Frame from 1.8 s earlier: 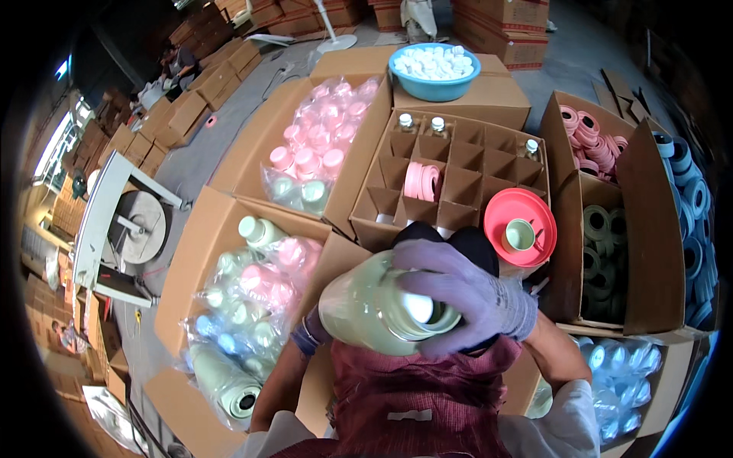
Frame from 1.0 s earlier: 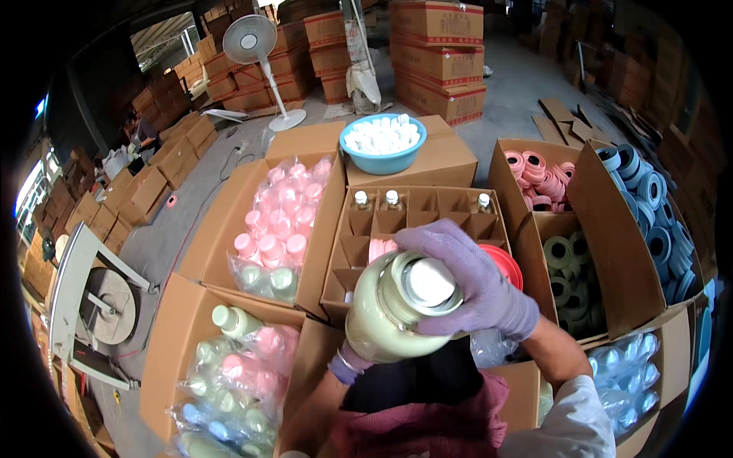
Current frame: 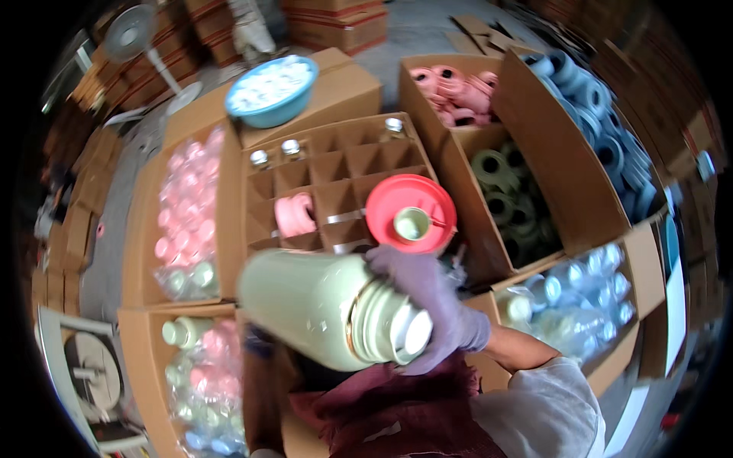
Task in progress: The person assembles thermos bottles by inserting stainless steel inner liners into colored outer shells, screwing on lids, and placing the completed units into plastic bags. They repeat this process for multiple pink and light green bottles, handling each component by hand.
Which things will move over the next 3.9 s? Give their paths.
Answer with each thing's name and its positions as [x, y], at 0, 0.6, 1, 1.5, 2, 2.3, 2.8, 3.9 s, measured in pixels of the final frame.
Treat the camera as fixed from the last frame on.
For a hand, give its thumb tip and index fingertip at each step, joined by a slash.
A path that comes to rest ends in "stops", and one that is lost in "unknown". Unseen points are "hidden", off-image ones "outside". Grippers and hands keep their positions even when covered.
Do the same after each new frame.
light green thermos body: [326, 309] [363, 362] [360, 354] [358, 362] [358, 362] [358, 362] [355, 373] [340, 375]
light green base ring: hidden [509, 249] [506, 204] [317, 198] [279, 238] [299, 259] [339, 325] [274, 254]
left hand: [286, 301]/[266, 255] [342, 339]/[348, 314] [325, 308]/[328, 290] [311, 234]/[300, 205] [301, 278]/[281, 231] [303, 307]/[278, 253] [333, 358]/[335, 316] [270, 285]/[270, 242]
right hand: [388, 367]/[369, 284] [500, 236]/[498, 227] [520, 200]/[521, 194] [359, 230]/[326, 204] [302, 248]/[279, 221] [338, 229]/[328, 244] [352, 284]/[334, 289] [305, 271]/[286, 231]

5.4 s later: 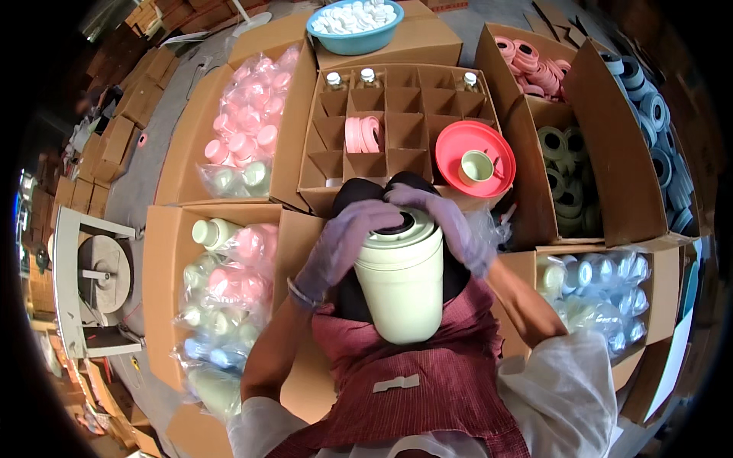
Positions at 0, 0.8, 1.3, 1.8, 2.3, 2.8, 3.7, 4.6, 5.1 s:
light green thermos body: [402, 289] [417, 293] [436, 314] [449, 326] [462, 314] [463, 313] [461, 269] [399, 104] [424, 119]
light green base ring: [400, 232] [423, 229] [482, 306] [515, 322] [523, 301] [526, 291] [518, 260] [346, 59] [358, 60]
light green cup lid: [476, 167] [476, 167] [476, 167] [476, 167] [476, 167] [476, 167] [476, 167] [471, 168] [480, 199]
left hand: [380, 230]/[390, 212] [386, 231]/[395, 208] [418, 271]/[429, 267] [412, 285]/[420, 279] [413, 282]/[421, 270] [408, 276]/[415, 265] [424, 263]/[428, 251] [388, 159]/[384, 136] [406, 176]/[408, 155]
right hand: [418, 209]/[396, 201] [433, 191]/[408, 202] [491, 370]/[458, 343] [514, 345]/[494, 290] [516, 305]/[510, 258] [534, 288]/[518, 239] [518, 222]/[496, 213] [475, 194]/[484, 173] [472, 194]/[491, 174]

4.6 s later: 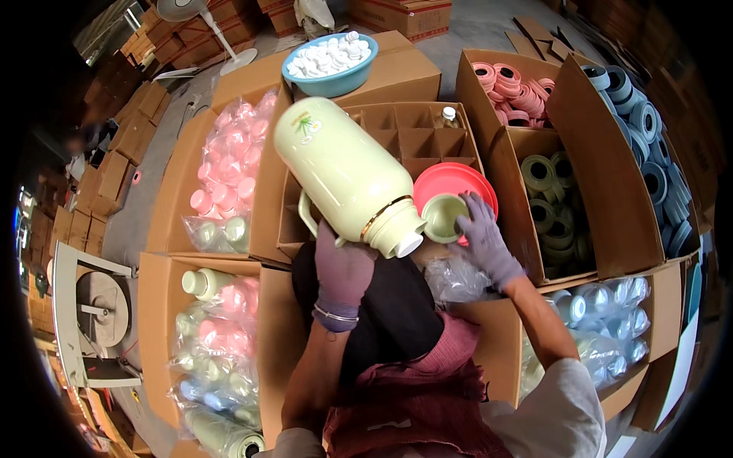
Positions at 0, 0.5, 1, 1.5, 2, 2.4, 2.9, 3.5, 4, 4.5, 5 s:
light green thermos body: [346, 174] [366, 180] [341, 166] [331, 168] [283, 235] [319, 309] [333, 318] [316, 286] [322, 297] [324, 288] [397, 328]
light green base ring: [298, 120] [306, 124] [266, 118] [254, 103] [278, 150] [363, 288] [378, 311] [371, 277] [365, 295] [405, 292] hidden
light green cup lid: [444, 218] [451, 258] [427, 248] [412, 264] hidden hidden hidden hidden hidden [216, 292] [372, 254]
red two-pronged wrench: [477, 217] [477, 217] [477, 217] [477, 217] [457, 203] [433, 202] [420, 346] [416, 276] [420, 346] [467, 247] [482, 206]
left hand: [348, 225]/[344, 199] [363, 245]/[369, 219] [329, 234]/[352, 207] [343, 239]/[326, 216] [257, 265]/[261, 247] [281, 295]/[287, 284] [307, 281]/[318, 278] [244, 291]/[253, 279] [272, 270]/[283, 272] [262, 270]/[265, 266] [390, 326]/[397, 309]
right hand: [451, 244]/[459, 222] [441, 252]/[462, 227] [455, 265]/[439, 231] [422, 252]/[453, 218] [452, 206]/[460, 193] [418, 223]/[420, 219] [410, 325]/[401, 321] [404, 255]/[417, 289] [406, 331]/[394, 315] [410, 263]/[415, 291] [480, 212]/[489, 206]

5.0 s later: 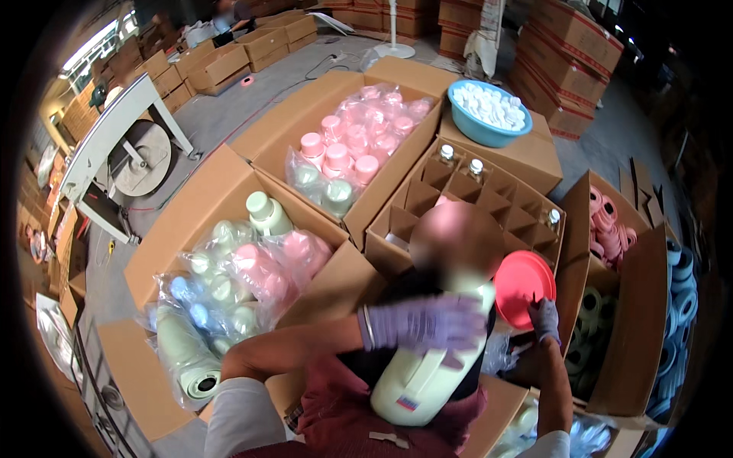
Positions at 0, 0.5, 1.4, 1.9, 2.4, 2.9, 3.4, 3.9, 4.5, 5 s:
light green thermos body: [429, 361] [424, 371] [424, 371] [424, 371] [424, 371] [424, 371] [424, 371] [426, 364] [302, 131] [278, 154]
light green cup lid: [472, 292] [459, 308] [459, 308] [459, 308] [459, 308] [459, 308] [459, 308] [450, 301] [248, 118] [272, 131]
clear plastic bag: [364, 174] [367, 167] [466, 190] [497, 237] [505, 237] [501, 260] [475, 283] [428, 358] [305, 137] [276, 150]
left hand: [452, 356]/[471, 345] [385, 156]/[366, 141] [420, 212]/[427, 180] [444, 245]/[447, 234] [485, 243]/[485, 214] [454, 255]/[463, 220] [408, 328]/[417, 323] [405, 349]/[403, 331] [265, 145]/[275, 141] [286, 166]/[276, 171]
right hand: [529, 305]/[538, 305] [497, 311]/[504, 298] [483, 162]/[477, 169] [495, 255]/[501, 233] [484, 254]/[489, 244] [498, 265]/[498, 264] [494, 318]/[500, 310] [434, 438]/[435, 430] [383, 200]/[379, 192] [368, 172]/[365, 160]

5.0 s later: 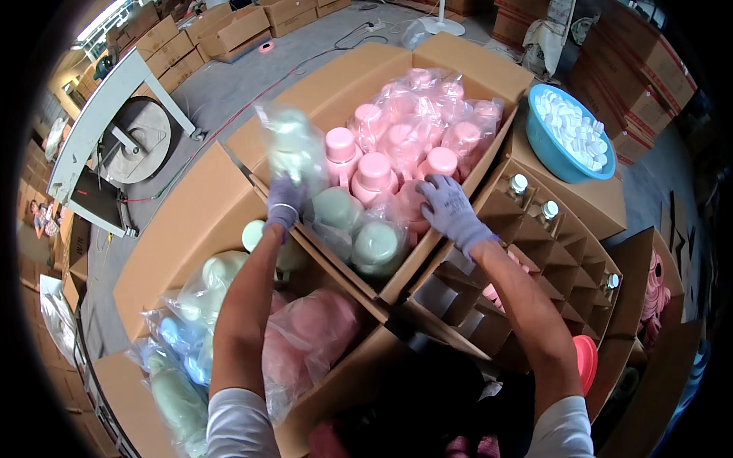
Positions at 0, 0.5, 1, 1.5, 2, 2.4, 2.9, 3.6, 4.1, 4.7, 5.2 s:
light green thermos body: [295, 155] [280, 176] [295, 179] stops
light green cup lid: [289, 124] [286, 172] [300, 171] stops
clear plastic bag: [293, 149] [274, 171] [286, 173] stops
pink thermos shell: [409, 210] [417, 199] [544, 318] outside [506, 427] [521, 441] outside outside hidden outside [514, 429]
pink cup lid: [417, 195] [426, 167] [608, 381] [568, 388] stops
silver inner liner: [609, 284] [609, 284] [609, 284] [609, 284] [598, 284] [622, 278] [586, 335] [565, 440] outside [574, 451] outside
left hand: [306, 178]/[291, 181] [337, 175]/[326, 168] [454, 225]/[466, 214] [503, 442]/[499, 440] [505, 416]/[522, 416] [530, 397]/[543, 392] [570, 385]/[584, 286] [371, 453]/[382, 437] outside outside/[547, 416] [493, 418]/[517, 370]
right hand: [422, 207]/[419, 189] [423, 184]/[415, 146] [601, 371]/[606, 332] [560, 380]/[578, 366] [599, 281]/[614, 268] [641, 286]/[653, 278] [616, 361]/[598, 365] outside unknown

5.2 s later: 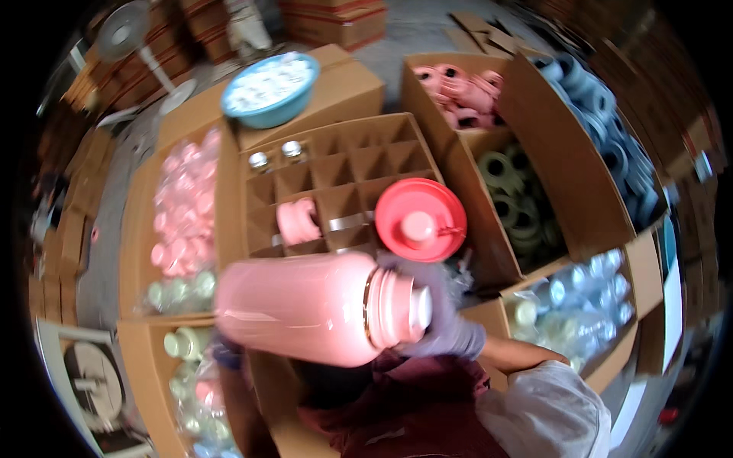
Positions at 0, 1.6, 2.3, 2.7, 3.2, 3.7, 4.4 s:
pink thermos shell: [315, 309] [368, 366] [368, 366] [368, 366] [370, 373] [377, 377] [403, 363]
silver inner liner: [419, 308] [345, 339] [345, 339] [345, 339] hidden hidden hidden
pink base ring: [306, 220] [292, 209] [314, 236] [323, 229] [342, 325] [355, 342] [469, 343]
left hand: [279, 315]/[272, 275] [294, 237]/[294, 202] [315, 287]/[295, 246] [345, 314]/[307, 265] [328, 366]/[326, 322] [330, 332]/[331, 307] [364, 378]/[363, 361]
right hand: [385, 345]/[390, 268] [303, 178]/[308, 171] [332, 274]/[310, 250] [315, 293]/[286, 253] [354, 296]/[334, 297] [391, 385]/[362, 360] [466, 334]/[452, 294]

